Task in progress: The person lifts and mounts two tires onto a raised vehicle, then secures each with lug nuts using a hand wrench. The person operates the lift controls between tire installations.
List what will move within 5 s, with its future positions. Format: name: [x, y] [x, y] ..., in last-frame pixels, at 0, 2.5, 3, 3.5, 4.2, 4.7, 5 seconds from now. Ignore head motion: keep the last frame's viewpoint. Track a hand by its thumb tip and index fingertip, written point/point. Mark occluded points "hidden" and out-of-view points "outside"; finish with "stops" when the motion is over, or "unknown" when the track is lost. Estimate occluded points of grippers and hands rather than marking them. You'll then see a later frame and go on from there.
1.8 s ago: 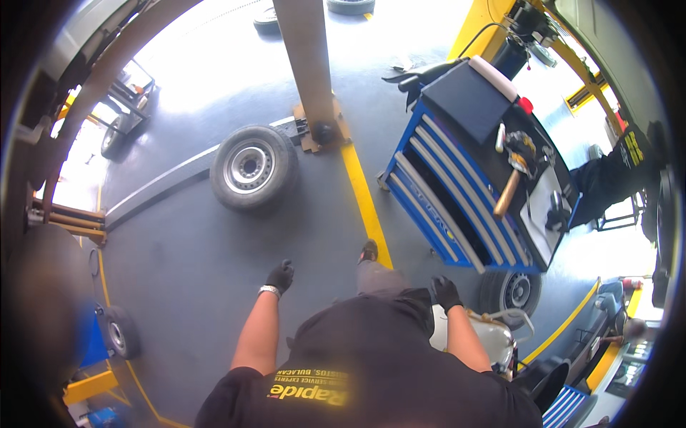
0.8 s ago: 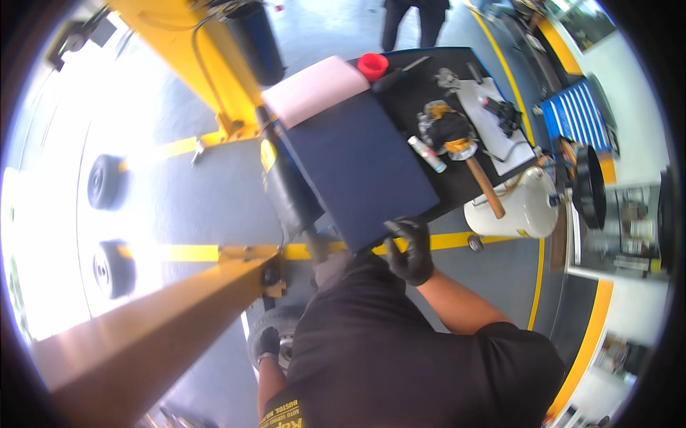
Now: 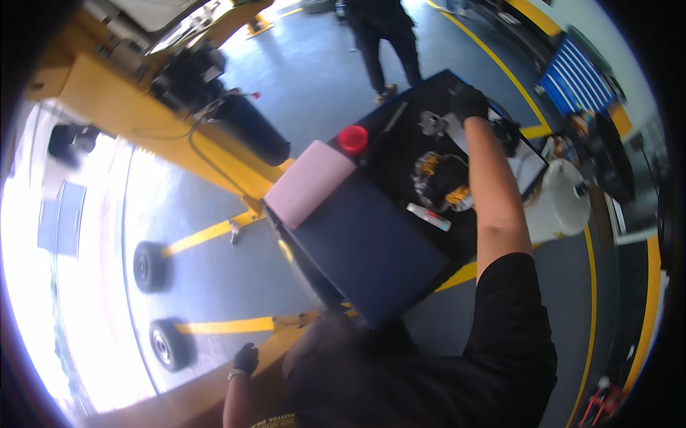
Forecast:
grey and red impact wrench: [235, 231] [242, 225] [245, 234] [237, 249] [198, 219] [206, 221] [208, 218]
black deep socket: hidden [242, 219] [247, 247] [267, 225] hidden hidden hidden
left hand: [255, 356]/[256, 351] [247, 236]/[247, 236] [261, 238]/[262, 245] [255, 248]/[264, 257] [228, 211]/[233, 216] [232, 225]/[238, 229] [218, 233]/[226, 235]

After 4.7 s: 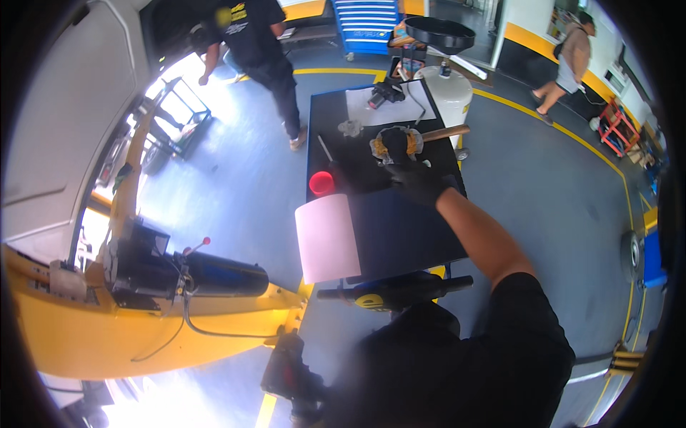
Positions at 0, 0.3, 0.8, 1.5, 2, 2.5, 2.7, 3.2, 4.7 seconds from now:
grey and red impact wrench: [287, 369] [289, 361] [335, 322] [510, 188] [500, 217] [444, 168] [410, 142] [391, 159] hidden
black deep socket: hidden hidden hidden hidden [561, 178] [562, 218] [562, 229] [560, 248] hidden
left hand: [307, 349]/[311, 349] [311, 363]/[313, 361] [347, 344]/[354, 331] [523, 213]/[524, 214] [523, 246]/[518, 241] [461, 178]/[454, 167] [415, 156]/[403, 147] [385, 168]/[375, 157] [645, 174]/[655, 186]
right hand: [396, 178]/[392, 168] [368, 178]/[360, 165] [429, 318]/[424, 300] [535, 237]/[527, 220] [570, 181]/[559, 173] [529, 185]/[523, 180] [532, 191]/[527, 189] [558, 237]/[556, 235] [435, 243]/[428, 245]

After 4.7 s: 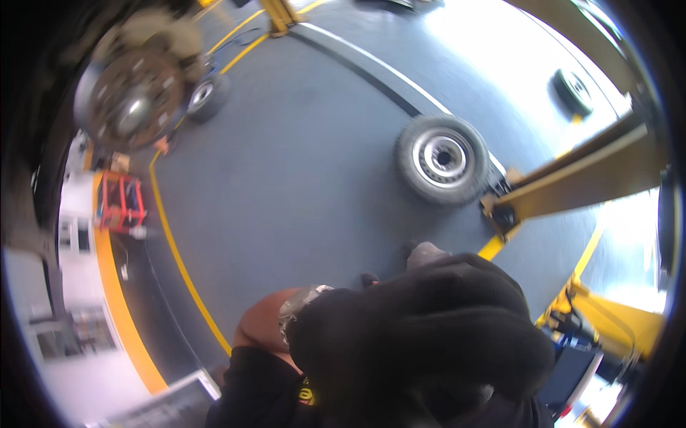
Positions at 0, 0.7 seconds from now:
left hand: [460, 358]/[511, 312] [400, 200]/[402, 194]
right hand: [491, 324]/[494, 324] [434, 236]/[433, 239]

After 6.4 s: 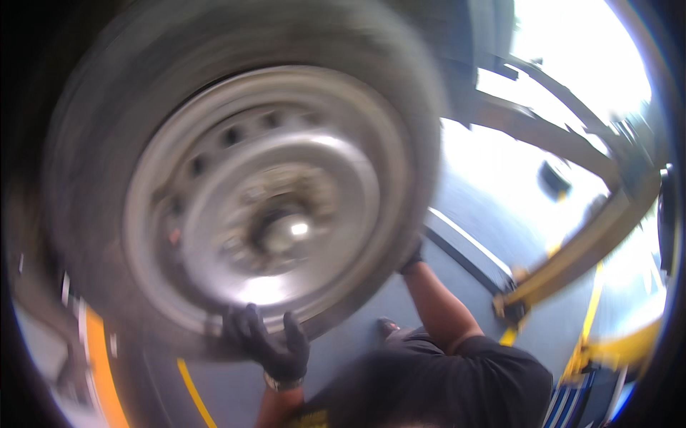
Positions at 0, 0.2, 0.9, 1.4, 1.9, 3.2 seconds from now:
tire on silver steel rim: [268, 209] [306, 242] hidden hidden hidden hidden
left hand: [285, 312]/[249, 299] [316, 312]/[295, 294] [578, 199]/[585, 183] [621, 127]/[625, 122] [622, 128]/[625, 126] [624, 119]/[625, 124]
right hand: [409, 224]/[393, 216] [416, 245]/[414, 238] [528, 310]/[522, 304] [555, 342]/[551, 336] [558, 340]/[558, 337] [551, 341]/[550, 340]

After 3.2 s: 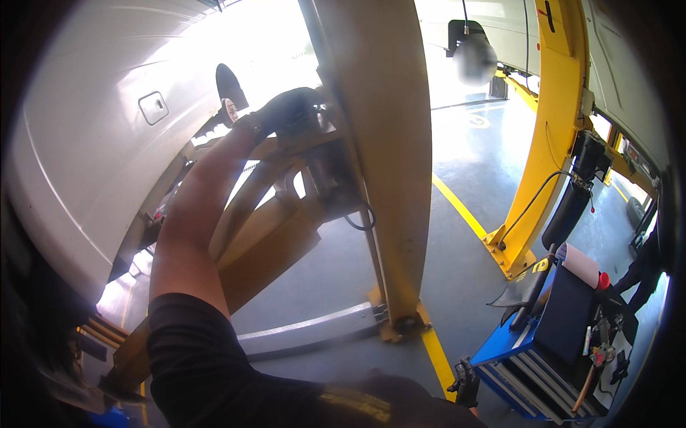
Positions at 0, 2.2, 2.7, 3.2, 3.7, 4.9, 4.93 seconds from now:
handful of metal lug nuts: [318, 105] hidden outside outside outside hidden hidden
left hand: [317, 100]/[325, 102] [527, 234]/[539, 231] outside outside outside outside outside
right hand: [462, 367]/[462, 362] [473, 403]/[484, 389] outside outside unknown

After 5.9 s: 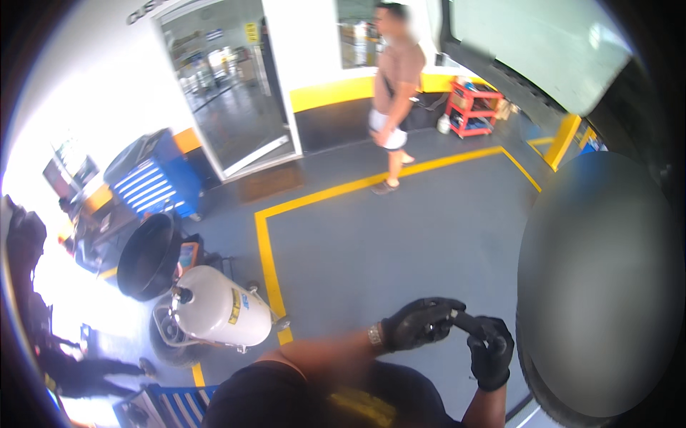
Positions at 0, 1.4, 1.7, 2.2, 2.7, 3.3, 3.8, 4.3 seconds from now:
black deep socket: [468, 324] [496, 337] [490, 326] [497, 303] [583, 332] hidden [640, 337] hidden
handful of metal lug nuts: [434, 324] [485, 322] [480, 309] [481, 288] [579, 313] [624, 345] [629, 342] hidden
left hand: [445, 306]/[461, 308] [496, 324]/[500, 327] [493, 313]/[493, 322] [495, 284]/[501, 289] [586, 320]/[587, 319] unknown
right hand: [470, 338]/[482, 326] [490, 349]/[496, 342] [486, 338]/[491, 329] [502, 313]/[506, 300] [575, 324]/[585, 315] unknown

